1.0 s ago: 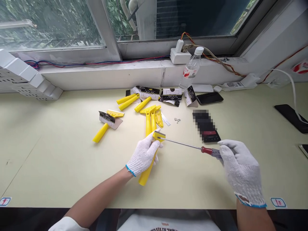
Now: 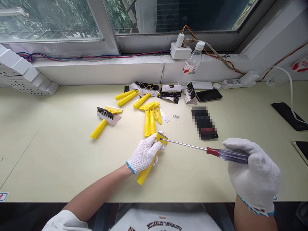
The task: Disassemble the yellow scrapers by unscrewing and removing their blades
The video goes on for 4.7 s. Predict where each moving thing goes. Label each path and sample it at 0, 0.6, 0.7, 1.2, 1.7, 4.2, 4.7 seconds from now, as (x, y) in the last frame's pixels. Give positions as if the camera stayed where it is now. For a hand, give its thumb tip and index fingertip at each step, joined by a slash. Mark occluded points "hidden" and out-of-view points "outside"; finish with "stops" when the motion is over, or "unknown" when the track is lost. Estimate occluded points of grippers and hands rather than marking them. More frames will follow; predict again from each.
screwdriver with red and clear handle: (208, 151) (205, 147) (204, 149) (206, 149) hidden (203, 145) (206, 148)
left hand: (161, 143)/(164, 141) (160, 141)/(163, 140) (160, 141)/(163, 141) (160, 142)/(162, 143) (159, 141)/(162, 139) (159, 141)/(157, 128) (161, 142)/(161, 133)
right hand: (248, 153)/(227, 150) (229, 150)/(221, 146) (231, 148)/(220, 147) (232, 150)/(223, 149) unknown

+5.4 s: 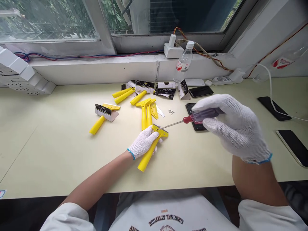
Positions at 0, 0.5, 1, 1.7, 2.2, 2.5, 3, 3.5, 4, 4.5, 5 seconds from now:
screwdriver with red and clear handle: (186, 120) (179, 116) (169, 113) (175, 113) (185, 127) (177, 133) stops
yellow plastic scraper: (152, 149) (151, 149) (151, 150) (151, 149) (149, 146) (148, 144) (134, 132) (123, 128) (136, 135) (149, 145) (152, 142)
thin metal scraper blade: (161, 128) (161, 128) (161, 129) (161, 128) (161, 128) (159, 125) (141, 110) (125, 104) (143, 114) (159, 127) hidden
left hand: (160, 132)/(160, 131) (160, 136)/(161, 128) (162, 139)/(160, 135) (161, 138)/(161, 132) (159, 137)/(160, 134) (158, 132)/(158, 130) (138, 119)/(140, 118) (125, 113)/(126, 114) (141, 122)/(143, 121) (157, 133)/(157, 133) (162, 132)/(163, 136)
right hand: (202, 119)/(197, 113) (196, 112)/(186, 108) (181, 105)/(173, 109) (190, 110)/(185, 106) (186, 107)/(184, 108) (175, 117)/(175, 118) (154, 135)/(152, 132) (135, 136)/(131, 137) (162, 128)/(159, 130) (171, 114)/(169, 116) (163, 126)/(161, 125)

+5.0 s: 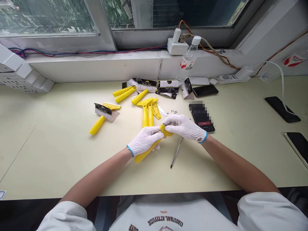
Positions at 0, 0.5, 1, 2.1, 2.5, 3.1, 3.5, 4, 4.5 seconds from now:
yellow plastic scraper: (153, 144) (155, 121) (150, 117) (143, 137) (143, 138) (145, 140) (147, 146) (147, 146) (144, 147)
thin metal scraper blade: hidden hidden hidden (153, 119) (153, 120) (155, 121) (160, 130) (158, 129) (153, 127)
left hand: (164, 135)/(165, 138) (164, 120)/(170, 117) (161, 111)/(163, 108) (149, 126)/(152, 124) (149, 127)/(153, 124) (151, 129)/(153, 128) (157, 138)/(162, 138) (156, 137)/(159, 137) (155, 136)/(152, 144)
right hand: (165, 128)/(163, 127) (173, 117)/(169, 118) (176, 111)/(172, 109) (172, 116)/(165, 116) (167, 116)/(166, 117) (168, 115)/(165, 115) (168, 136)/(173, 140) (169, 130)/(171, 136) (180, 124)/(185, 131)

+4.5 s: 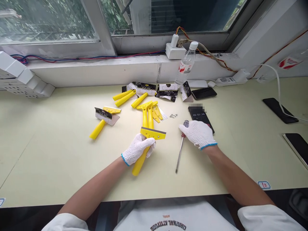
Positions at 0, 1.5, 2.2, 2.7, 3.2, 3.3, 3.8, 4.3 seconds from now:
screwdriver with red and clear handle: (183, 139) (201, 127) (194, 125) (195, 123) (193, 128) stops
yellow plastic scraper: (145, 151) (146, 154) (147, 153) (146, 149) (141, 145) (141, 145) (143, 147) (144, 149)
thin metal scraper blade: (154, 130) (151, 130) (150, 127) (144, 126) (140, 124) (141, 124) (144, 125) (146, 126)
left hand: (156, 140)/(153, 148) (155, 140)/(153, 149) (156, 138)/(153, 138) (151, 136)/(154, 143) (147, 134)/(149, 142) (147, 134)/(148, 143) (150, 133)/(151, 138) (152, 135)/(152, 139)
right hand: (181, 127)/(186, 134) (219, 124)/(219, 120) (207, 123)/(204, 119) (209, 119)/(209, 118) unknown

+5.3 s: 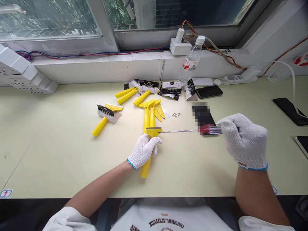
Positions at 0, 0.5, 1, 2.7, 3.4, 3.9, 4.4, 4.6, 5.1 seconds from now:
right hand: (225, 122)/(221, 128) (222, 120)/(216, 127) (219, 121)/(212, 127) (222, 125)/(216, 123) (218, 123)/(211, 132) (215, 126)/(213, 127) (211, 127)/(211, 122) (210, 129)/(212, 125) (220, 122)/(212, 126)

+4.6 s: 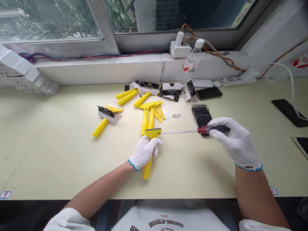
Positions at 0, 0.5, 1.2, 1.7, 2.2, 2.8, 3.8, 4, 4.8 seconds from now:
screwdriver with red and clear handle: (199, 131) (199, 132) (200, 133) (205, 140) (193, 143) stops
yellow plastic scraper: (149, 154) (149, 153) (149, 154) (149, 154) (150, 153) (152, 147) (133, 139) (146, 149) (159, 163)
thin metal scraper blade: (153, 129) (153, 129) (154, 129) (154, 130) (157, 128) (161, 124) (123, 120) stops
left hand: (159, 141)/(160, 147) (158, 141)/(160, 147) (159, 141)/(161, 147) (159, 140)/(161, 147) (160, 137)/(161, 146) (160, 128)/(162, 137) (138, 123)/(141, 136) (155, 136)/(159, 144) (133, 146)/(128, 127)
right hand: (209, 130)/(211, 126) (219, 123)/(211, 127) (214, 129)/(212, 130) (219, 143)/(223, 141) (202, 147)/(201, 146) (168, 131)/(164, 125) (161, 143)/(158, 142) (166, 136)/(163, 136) (170, 145)/(171, 149)

